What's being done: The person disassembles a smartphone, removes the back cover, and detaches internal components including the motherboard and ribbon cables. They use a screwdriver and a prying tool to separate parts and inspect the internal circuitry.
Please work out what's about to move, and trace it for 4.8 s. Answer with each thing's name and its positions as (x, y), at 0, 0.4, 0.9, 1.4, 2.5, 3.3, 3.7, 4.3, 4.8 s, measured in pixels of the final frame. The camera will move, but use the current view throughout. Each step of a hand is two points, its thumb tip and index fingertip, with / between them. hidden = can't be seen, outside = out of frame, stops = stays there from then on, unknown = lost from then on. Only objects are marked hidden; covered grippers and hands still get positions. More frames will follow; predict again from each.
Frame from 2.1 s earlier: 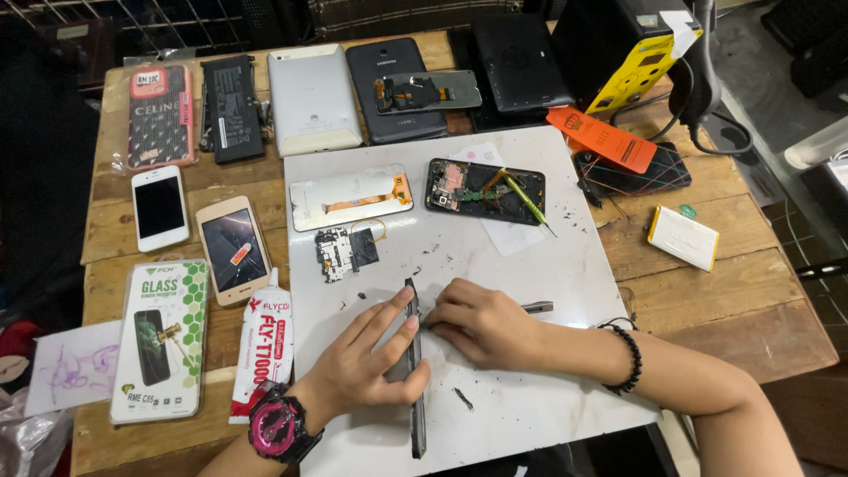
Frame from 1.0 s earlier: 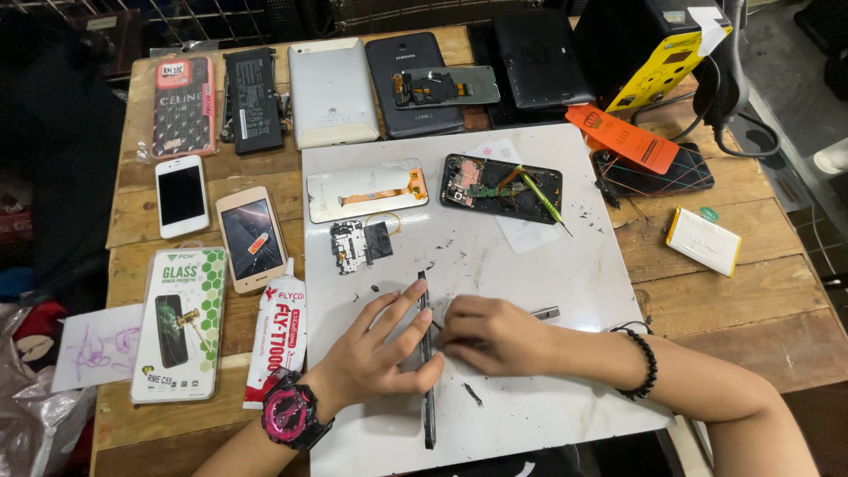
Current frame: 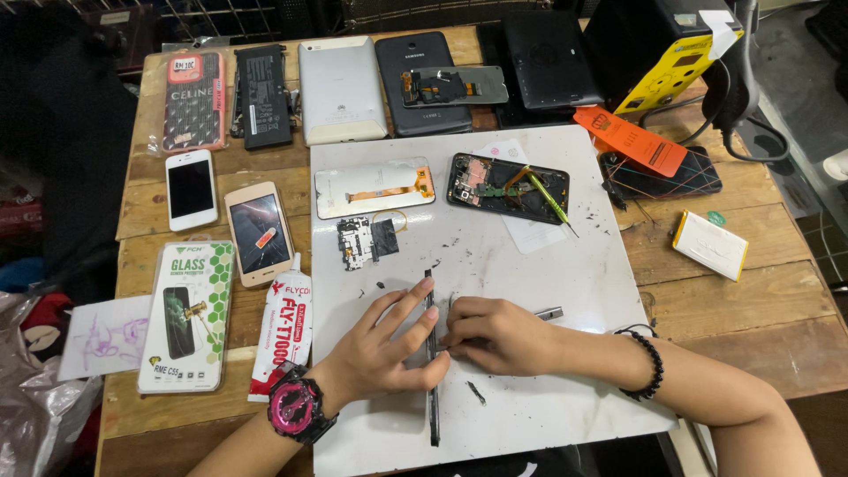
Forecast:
gray phone midframe: (432, 358) (431, 359) (441, 311) (419, 317) (415, 323) (423, 315) (446, 310) (451, 314) (452, 315)
silver craft knife: (541, 314) (539, 315) (534, 216) (553, 233) (548, 240) (503, 256) (481, 263) (475, 266) (478, 271)
left hand: (440, 347)/(445, 356) (439, 346)/(445, 355) (416, 356)/(430, 313) (425, 326)/(435, 264) (442, 293)/(471, 232) (402, 319)/(398, 255) (434, 319)/(405, 246) (440, 352)/(405, 244) (441, 353)/(408, 248)
right hand: (460, 352)/(451, 346) (459, 357)/(450, 349) (530, 220)/(515, 209) (512, 238)/(505, 226) (491, 237)/(477, 221) (474, 258)/(465, 250) (441, 278)/(433, 270) (432, 279)/(423, 271) (440, 296)/(429, 289)

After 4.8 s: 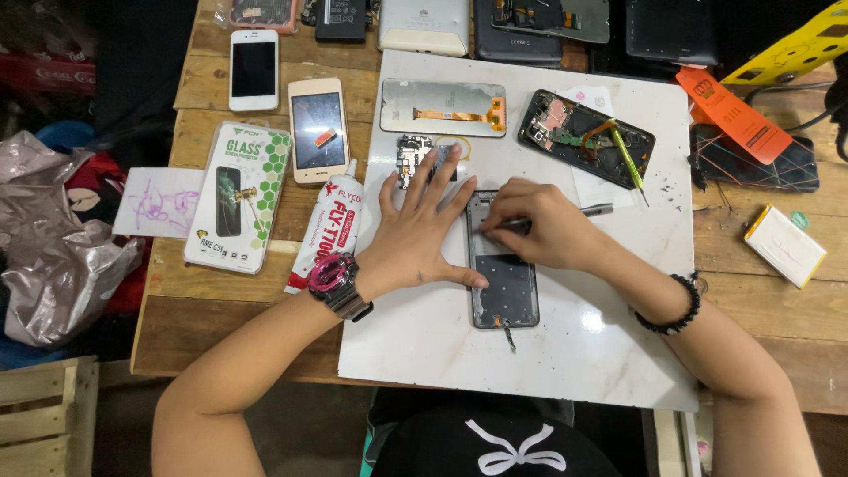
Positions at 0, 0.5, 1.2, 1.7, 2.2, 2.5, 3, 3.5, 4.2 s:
gray phone midframe: (502, 260) (502, 259) (504, 258) (527, 292) (529, 243) (533, 239) (533, 246) stops
silver craft knife: (543, 219) (541, 229) (607, 174) (620, 195) (548, 228) (549, 231) (543, 232) (555, 232) (552, 237)
left hand: (483, 293)/(470, 181) (484, 292)/(469, 182) (491, 280)/(454, 196) (464, 326)/(498, 207) (499, 289)/(483, 173) (497, 289)/(482, 176) (493, 292)/(485, 183) stops
right hand: (496, 237)/(487, 227) (497, 247)/(487, 240) (560, 160)/(561, 150) (571, 191)/(565, 181) (510, 224)/(505, 214) (496, 225)/(492, 214) (497, 239)/(490, 227) (494, 234)/(497, 227) (497, 249)/(491, 238)

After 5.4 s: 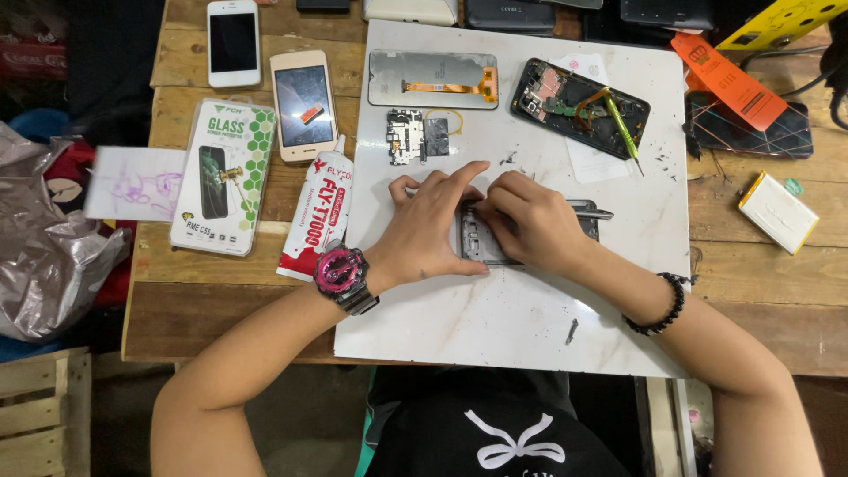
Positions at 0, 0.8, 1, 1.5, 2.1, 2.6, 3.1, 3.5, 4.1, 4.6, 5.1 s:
gray phone midframe: (527, 232) (528, 231) (528, 231) (490, 186) (494, 171) (436, 117) (397, 101) (393, 106) (420, 118) (420, 120) (475, 166)
silver craft knife: (546, 211) (544, 222) (548, 219) (707, 147) (684, 177) (682, 177) (698, 166) stops
left hand: (486, 280)/(484, 166) (483, 279)/(485, 169) (484, 279)/(485, 169) (461, 246)/(469, 205) (474, 240)/(514, 251) (439, 230)/(410, 194) (414, 189)/(372, 158) (413, 185)/(371, 150) (430, 209)/(395, 175) (424, 198)/(389, 166) (446, 231)/(419, 166)
right hand: (485, 221)/(489, 214) (491, 251)/(485, 243) (496, 247)/(485, 238) (657, 142)/(664, 136) (632, 170)/(639, 171) (638, 168)/(634, 165) (507, 216)/(519, 144) (481, 356)/(442, 279) (691, 269)/(745, 211) (448, 352)/(435, 287) (780, 239)/(822, 216)

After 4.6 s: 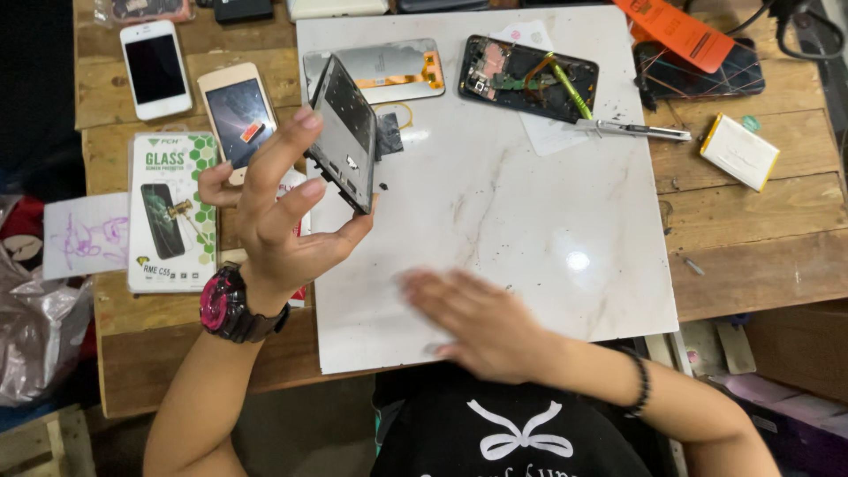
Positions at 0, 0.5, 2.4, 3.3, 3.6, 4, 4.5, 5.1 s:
gray phone midframe: (343, 133) (415, 173) (420, 164) stops
small green circuit board: (523, 83) (523, 83) (523, 83) (533, 47) (529, 106) (513, 166) (535, 204) (523, 177)
green precision screwdriver: (572, 94) (572, 94) (580, 87) (567, 166) stops
left hand: (376, 206)/(322, 186) (406, 236)/(354, 181) outside (504, 55)/(503, 47) (493, 111)/(494, 95) (483, 199)/(483, 174) (488, 230)/(493, 226) (485, 214)/(483, 202)
right hand: (430, 355)/(407, 292) (745, 190)/(784, 161) (589, 92)/(603, 88) (573, 127)/(582, 106) (564, 125)/(569, 101) (580, 161)/(588, 153) (574, 188)/(594, 196) (617, 149)/(615, 136)

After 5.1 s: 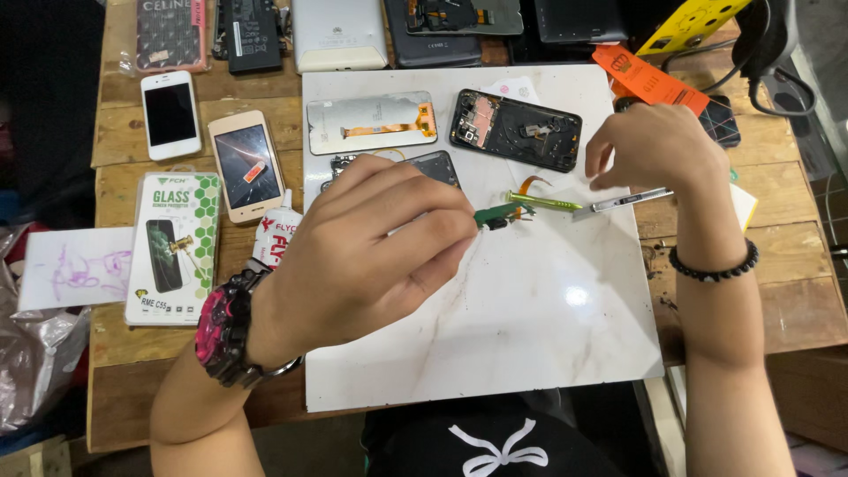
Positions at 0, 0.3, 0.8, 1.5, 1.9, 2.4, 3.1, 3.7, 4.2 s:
silver craft knife: (625, 200) (625, 200) (625, 200) (625, 200) (625, 200) (589, 204) (541, 207) (364, 220) (425, 221)
small green circuit board: (498, 213) (479, 204) (487, 211) (517, 245) (520, 247) (526, 235) (507, 199) (507, 223) (517, 223)
green precision screwdriver: (546, 203) (546, 203) (546, 203) (518, 195) (511, 213) (503, 220) stops
left hand: (466, 246)/(462, 235) (449, 238)/(445, 229) (461, 248)/(452, 234) (477, 270)/(470, 263) (480, 266)/(468, 239) (482, 263)/(483, 223) (485, 246)/(494, 173) (490, 265)/(504, 188) (478, 262)/(512, 201)
right hand: (599, 187)/(596, 175) (732, 78)/(734, 58) (595, 231)/(608, 213) (544, 211)/(549, 195) (546, 211)/(538, 189) (604, 211)/(598, 195) (723, 163)/(707, 170) (553, 225)/(543, 221) (530, 235)/(537, 229)

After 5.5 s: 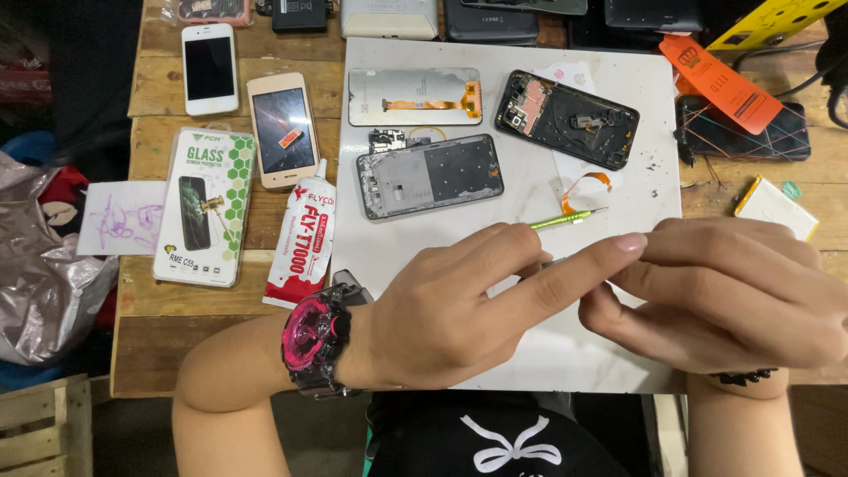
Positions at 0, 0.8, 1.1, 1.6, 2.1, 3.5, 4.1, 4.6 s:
silver craft knife: hidden hidden hidden (669, 133) (710, 116) hidden hidden hidden
small green circuit board: (556, 265) (564, 248) (575, 241) hidden hidden (546, 245) (542, 244) (540, 250)
left hand: (526, 291)/(616, 254) (529, 278)/(616, 238) (506, 245)/(589, 202) (483, 216)/(566, 187) (496, 213)/(553, 179) (528, 259)/(535, 229) (527, 256)/(542, 228) (525, 257)/(528, 224)
right hand: (596, 268)/(635, 269) (589, 265)/(631, 260) (595, 237)/(624, 227) (559, 182)/(540, 178) (569, 121)/(576, 114) (589, 224)/(586, 221) (567, 226)/(582, 232) (552, 237)/(578, 240)

